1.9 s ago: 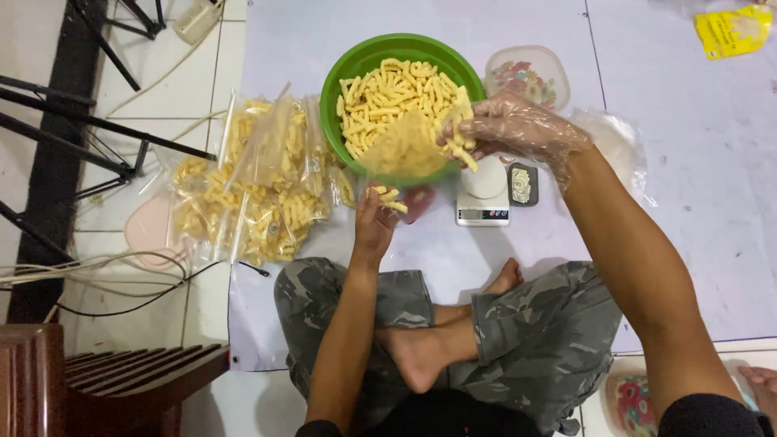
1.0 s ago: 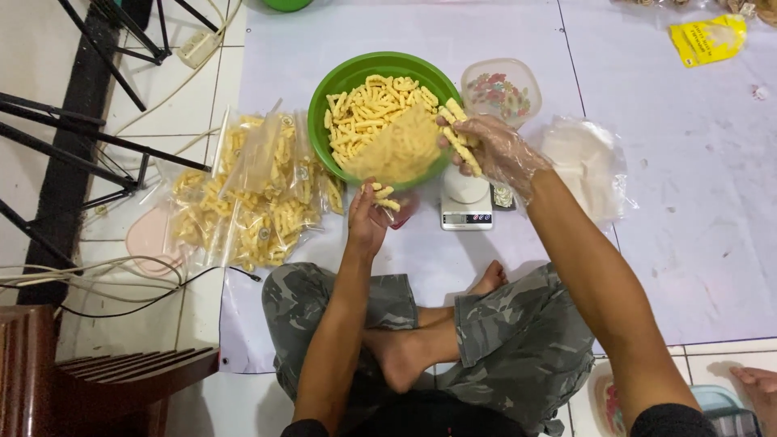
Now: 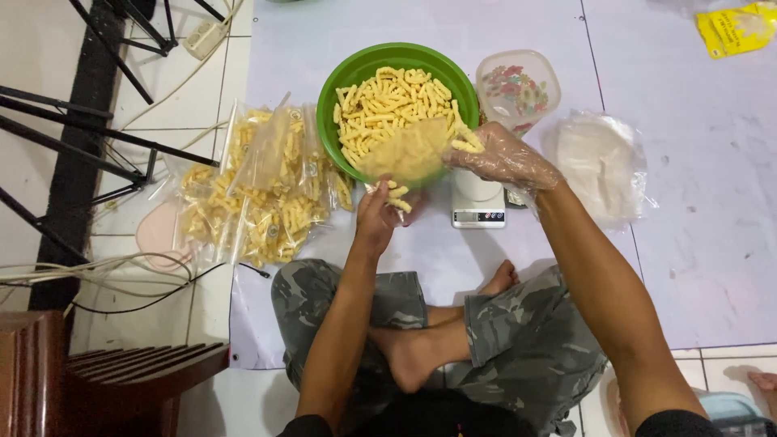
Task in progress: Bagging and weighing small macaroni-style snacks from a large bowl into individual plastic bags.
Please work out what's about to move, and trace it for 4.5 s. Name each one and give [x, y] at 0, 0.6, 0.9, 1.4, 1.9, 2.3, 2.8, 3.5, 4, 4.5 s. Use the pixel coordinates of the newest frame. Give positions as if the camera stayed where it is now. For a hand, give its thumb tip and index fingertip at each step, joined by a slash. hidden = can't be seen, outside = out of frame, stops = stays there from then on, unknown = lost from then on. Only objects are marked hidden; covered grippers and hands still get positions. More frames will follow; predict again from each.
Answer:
clear plastic snack bag: [404, 164] [452, 195] [442, 206] [463, 218] [471, 224] [476, 227] [484, 236] [489, 240] [488, 247] [484, 247]
handful of yellow snack sticks: [464, 138] [494, 183] [503, 172] [503, 187] [494, 214] [487, 191] hidden hidden hidden hidden
left hand: [383, 182]/[389, 173] [455, 200]/[402, 161] [436, 209]/[420, 168] [448, 211]/[438, 174] [454, 210]/[446, 173] [460, 212]/[454, 174] [473, 221]/[466, 181] [476, 223]/[467, 181] [465, 229]/[461, 180] [460, 234]/[454, 179]
right hand: [446, 159]/[466, 167] [467, 196]/[492, 207] [482, 185]/[499, 192] [489, 199]/[495, 186] [495, 230]/[492, 221] [488, 209]/[479, 193] [490, 212]/[485, 196] [482, 220]/[480, 202] [486, 225]/[473, 168] [489, 224]/[477, 207]

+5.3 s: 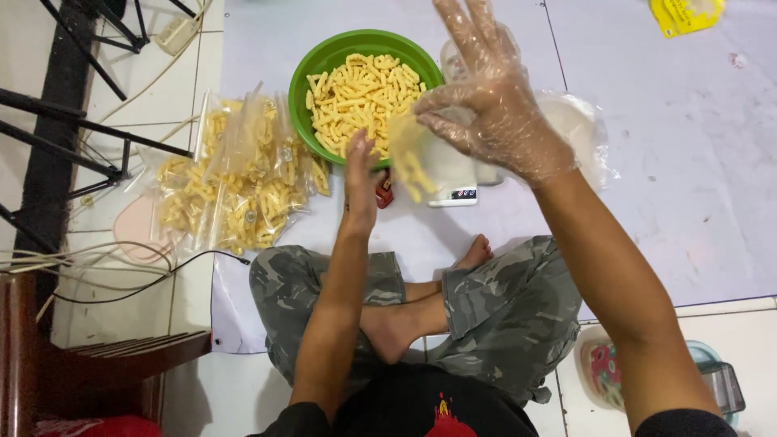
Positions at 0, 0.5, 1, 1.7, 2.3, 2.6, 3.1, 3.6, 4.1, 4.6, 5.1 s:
clear plastic snack bag: [427, 160] [418, 156] [401, 167] [334, 149] [326, 166] [327, 169] [329, 165] [338, 151] [339, 159] [343, 165] [347, 164]
small bunch of yellow snack sticks: hidden hidden hidden hidden hidden hidden hidden [359, 78] [329, 105] [321, 119] hidden
left hand: [361, 146]/[367, 127] [378, 153]/[400, 145] [380, 179]/[386, 178] [305, 162]/[323, 148] [315, 174]/[322, 162] [313, 177]/[321, 166] [316, 177]/[320, 161] [313, 168]/[317, 164] [314, 174]/[316, 171] [323, 176]/[330, 167] [324, 176]/[337, 166]
right hand: [418, 118]/[419, 112] [408, 103]/[401, 90] [392, 110]/[385, 108] [376, 106]/[386, 112] [384, 119]/[389, 118] [379, 126]/[391, 128] [372, 115]/[371, 107] [363, 87]/[361, 91] [337, 105]/[339, 107] [326, 124]/[322, 115] [320, 115]/[305, 103]

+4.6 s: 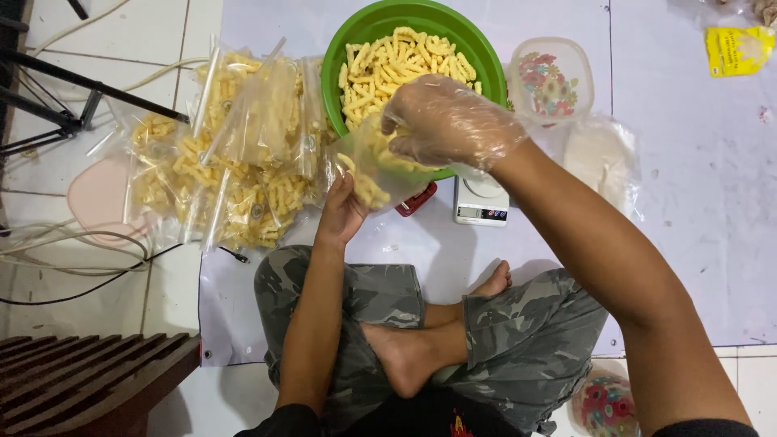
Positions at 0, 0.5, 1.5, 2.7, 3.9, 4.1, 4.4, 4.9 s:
clear plastic snack bag: [376, 168] [381, 168] [342, 159] [350, 159] [353, 161] [355, 160] [368, 154] [370, 158]
small bunch of yellow snack sticks: hidden hidden hidden hidden hidden hidden [446, 34] [422, 123]
left hand: [349, 178]/[358, 166] [352, 180]/[366, 165] [311, 165]/[327, 151] [331, 165]/[341, 154] [329, 169]/[337, 153] [330, 166]/[338, 151] [334, 158]/[348, 147] [333, 165]/[348, 157]
right hand: [400, 155]/[391, 135] [391, 136]/[373, 115] [431, 133]/[435, 123] [437, 72]/[416, 46] [420, 86]/[420, 83] [411, 67]/[423, 77] [439, 42]/[445, 52] [431, 124]/[437, 130]

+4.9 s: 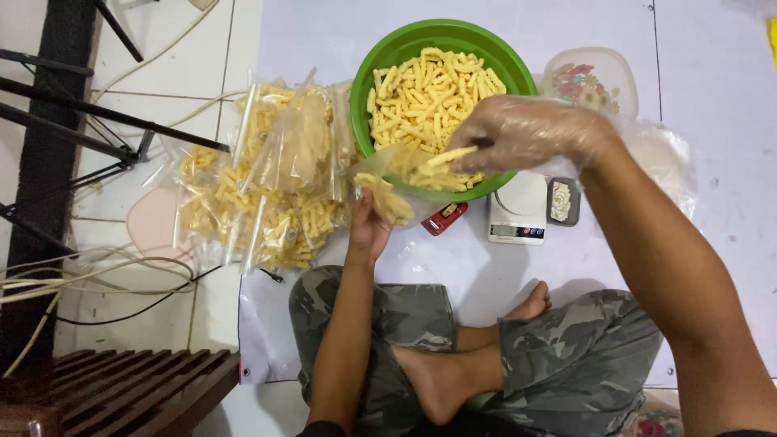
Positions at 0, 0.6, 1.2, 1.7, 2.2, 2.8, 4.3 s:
clear plastic snack bag: [398, 185] [395, 189] [481, 256] [540, 239] [535, 230] [504, 187] [500, 182]
small bunch of yellow snack sticks: [447, 158] [403, 163] hidden hidden hidden hidden hidden
left hand: [362, 193]/[376, 184] [366, 201]/[387, 192] [418, 259]/[407, 217] [536, 264]/[531, 250] [550, 231]/[538, 229] [491, 210]/[501, 208] [463, 242]/[458, 203]
right hand: [456, 160]/[462, 163] [409, 161]/[410, 144] [511, 224]/[516, 234] [608, 243]/[597, 253] [596, 218]/[592, 224] [535, 222]/[535, 208] [523, 222]/[521, 215]

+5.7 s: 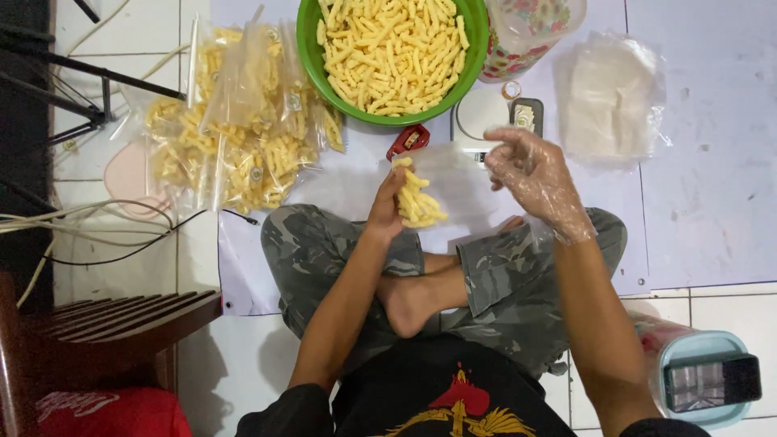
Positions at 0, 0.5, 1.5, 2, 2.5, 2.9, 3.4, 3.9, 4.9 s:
clear plastic snack bag: [431, 188] [434, 198] [422, 200] [418, 212] [409, 211] [392, 211] [391, 202] [397, 198] [380, 225]
yellow snack stick: hidden hidden hidden hidden hidden hidden [429, 42] [425, 177] hidden
left hand: [398, 166]/[406, 170] [401, 172]/[411, 171] [388, 168]/[412, 174] [400, 181]/[418, 185] [385, 169]/[415, 181] [369, 181]/[384, 195] [357, 176]/[382, 185] [354, 177]/[380, 179] [357, 202]/[376, 211]
right hand: [490, 163]/[487, 136] [496, 196]/[491, 183] [475, 186]/[488, 204] [434, 167]/[436, 165] [474, 119]/[466, 108] [436, 71]/[437, 66] [425, 44]/[421, 37] [445, 185]/[441, 169] [417, 50]/[422, 4]

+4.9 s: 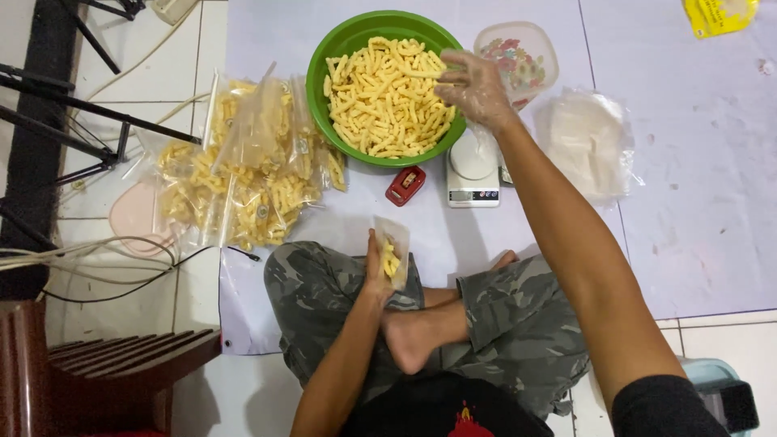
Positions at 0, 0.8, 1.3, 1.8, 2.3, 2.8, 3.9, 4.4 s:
clear plastic snack bag: [391, 255] [390, 263] [395, 266] [404, 262] [404, 231] [428, 239] [479, 183] [533, 217]
left hand: [370, 232]/[389, 240] [374, 234]/[373, 237] [376, 230]/[391, 243] [365, 229]/[393, 234] [353, 222]/[374, 214] [372, 226]/[396, 222] [410, 218]/[427, 192] [517, 233]/[522, 229]
right hand: [437, 91]/[441, 54] [429, 119]/[432, 115] [438, 95]/[437, 105] [418, 117]/[431, 114] [455, 222]/[458, 221] [459, 231]/[466, 226] [528, 212]/[518, 201] [552, 237]/[536, 198]

